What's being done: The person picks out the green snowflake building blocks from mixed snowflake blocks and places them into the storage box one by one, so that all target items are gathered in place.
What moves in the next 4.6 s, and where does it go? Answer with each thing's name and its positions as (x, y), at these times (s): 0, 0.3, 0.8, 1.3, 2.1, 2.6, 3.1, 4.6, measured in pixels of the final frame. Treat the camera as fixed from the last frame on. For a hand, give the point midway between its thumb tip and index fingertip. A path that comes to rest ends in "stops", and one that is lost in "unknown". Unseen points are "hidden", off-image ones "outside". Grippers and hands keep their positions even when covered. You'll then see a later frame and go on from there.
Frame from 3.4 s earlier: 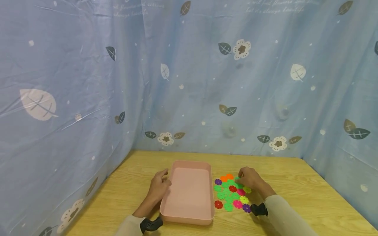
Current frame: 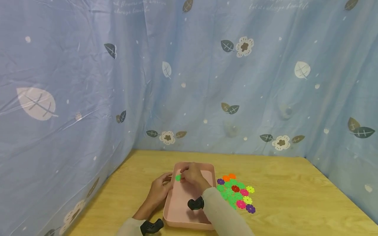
right hand: (181, 175) (181, 175) (181, 174) (186, 167) (203, 164) (215, 166) (227, 171) (237, 184)

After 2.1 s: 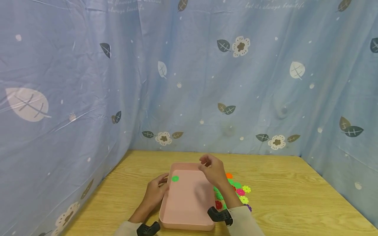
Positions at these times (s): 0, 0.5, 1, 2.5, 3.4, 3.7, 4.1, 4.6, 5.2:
green snowflake block: hidden hidden hidden (228, 183) (213, 161) (199, 160) (187, 164) (182, 175) (182, 179)
right hand: (200, 164) (212, 166) (224, 171) (234, 184) (215, 162) (201, 161) (189, 165) (187, 177) (188, 181)

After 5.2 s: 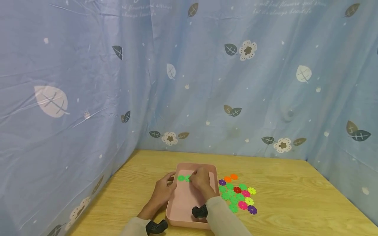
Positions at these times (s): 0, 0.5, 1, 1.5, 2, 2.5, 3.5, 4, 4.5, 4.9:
green snowflake block: (243, 187) (243, 187) (243, 187) (243, 187) (243, 187) (243, 187) (241, 185) (241, 184) (242, 176) (230, 167)
right hand: (193, 180) (193, 180) (194, 177) (201, 163) (218, 163) (234, 169) (244, 186) (244, 186) (245, 177) (232, 167)

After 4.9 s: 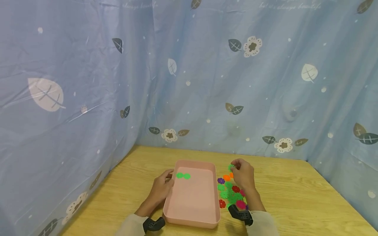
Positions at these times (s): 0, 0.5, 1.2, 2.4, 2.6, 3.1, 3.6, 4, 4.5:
green snowflake block: (231, 167) (209, 166) (196, 176) (194, 180) stops
right hand: (233, 167) (211, 165) (199, 174) (197, 180) (197, 179) (197, 177) (198, 167) (203, 166) (208, 168)

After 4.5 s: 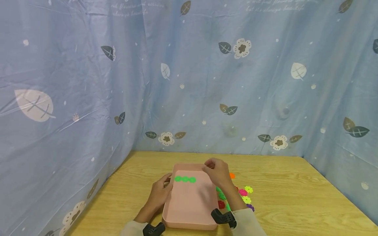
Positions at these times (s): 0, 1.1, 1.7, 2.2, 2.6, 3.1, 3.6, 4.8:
green snowflake block: (227, 186) (227, 186) (227, 186) (226, 184) (227, 183) (218, 172) (204, 172) hidden
right hand: (204, 168) (223, 175) (229, 186) (229, 188) (230, 184) (218, 172) (206, 171) (201, 180)

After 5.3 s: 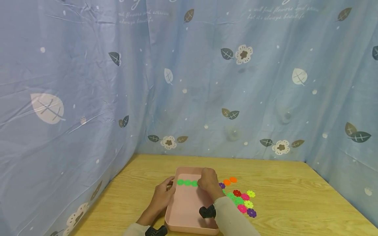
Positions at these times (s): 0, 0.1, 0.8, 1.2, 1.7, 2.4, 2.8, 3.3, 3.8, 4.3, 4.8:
green snowflake block: (221, 192) (221, 192) (221, 192) (221, 192) (221, 192) (221, 192) (221, 192) (221, 191) (219, 185) (212, 175) (208, 182)
right hand: (203, 183) (203, 183) (205, 178) (212, 177) (220, 178) (228, 188) (224, 193) (223, 192) (221, 182) (214, 173) (210, 180)

